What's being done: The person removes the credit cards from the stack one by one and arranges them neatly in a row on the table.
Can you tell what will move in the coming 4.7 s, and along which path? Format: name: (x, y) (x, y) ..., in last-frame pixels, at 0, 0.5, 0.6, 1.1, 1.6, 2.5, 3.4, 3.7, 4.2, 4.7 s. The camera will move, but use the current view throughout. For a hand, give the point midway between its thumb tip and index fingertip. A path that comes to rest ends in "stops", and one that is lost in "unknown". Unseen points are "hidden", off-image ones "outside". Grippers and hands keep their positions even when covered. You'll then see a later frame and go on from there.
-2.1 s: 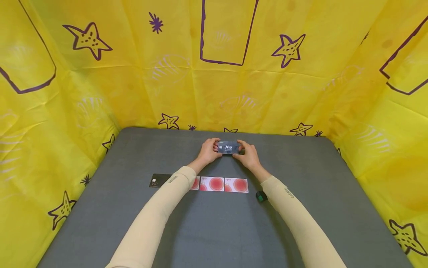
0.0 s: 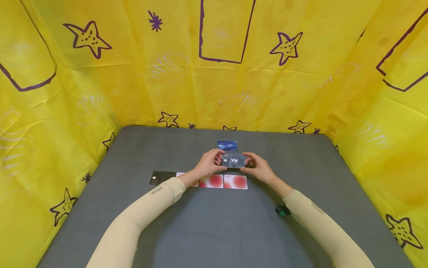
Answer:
black VIP credit card: (233, 160) (240, 168) (241, 169) (249, 176) (254, 179) (258, 181) stops
left hand: (224, 163) (230, 170) (232, 171) (239, 177) (245, 181) (249, 183) (249, 183) (249, 183) (249, 183) (245, 178)
right hand: (240, 162) (247, 171) (248, 171) (255, 178) (261, 181) (266, 183) (267, 183) (267, 183) (267, 183) (264, 178)

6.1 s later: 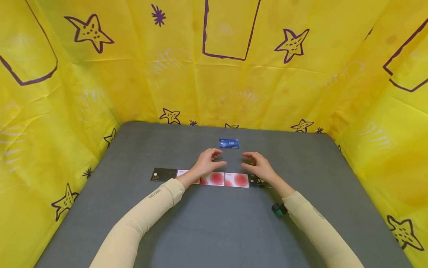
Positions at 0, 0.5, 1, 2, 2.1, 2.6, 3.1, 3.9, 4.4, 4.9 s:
left hand: (222, 159) (217, 154) (216, 151) (217, 146) (217, 145) (218, 144) stops
right hand: (240, 160) (235, 156) (233, 152) (234, 146) stops

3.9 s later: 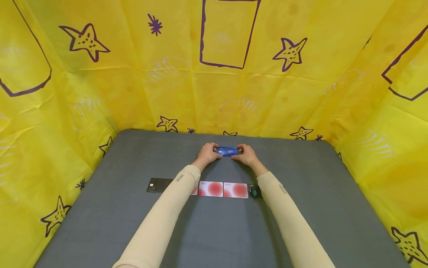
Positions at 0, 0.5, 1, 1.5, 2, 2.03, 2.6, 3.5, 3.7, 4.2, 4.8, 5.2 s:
blue VIP credit card: (227, 151) (227, 151) (228, 151) (227, 151) (226, 151) (226, 151) (226, 153) (227, 160) (228, 162) (229, 168) (233, 176) (236, 182)
left hand: (218, 152) (218, 151) (218, 151) (217, 151) (216, 151) (216, 151) (216, 154) (216, 161) (217, 163) (218, 169) (221, 178) (224, 184)
right hand: (232, 152) (233, 152) (233, 152) (232, 152) (232, 152) (232, 153) (232, 155) (233, 163) (234, 164) (235, 170) (239, 178) (243, 184)

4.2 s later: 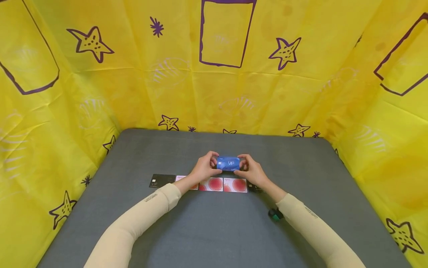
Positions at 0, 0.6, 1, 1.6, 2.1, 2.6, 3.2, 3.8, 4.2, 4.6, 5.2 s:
blue VIP credit card: (228, 163) (232, 171) (235, 176) (242, 184) (253, 187) (267, 187) (278, 186) (284, 186) stops
left hand: (218, 165) (221, 173) (223, 179) (230, 186) (242, 190) (256, 189) (267, 187) (273, 187) stops
right hand: (234, 166) (238, 173) (242, 179) (249, 187) (260, 190) (274, 190) (285, 188) (291, 187) stops

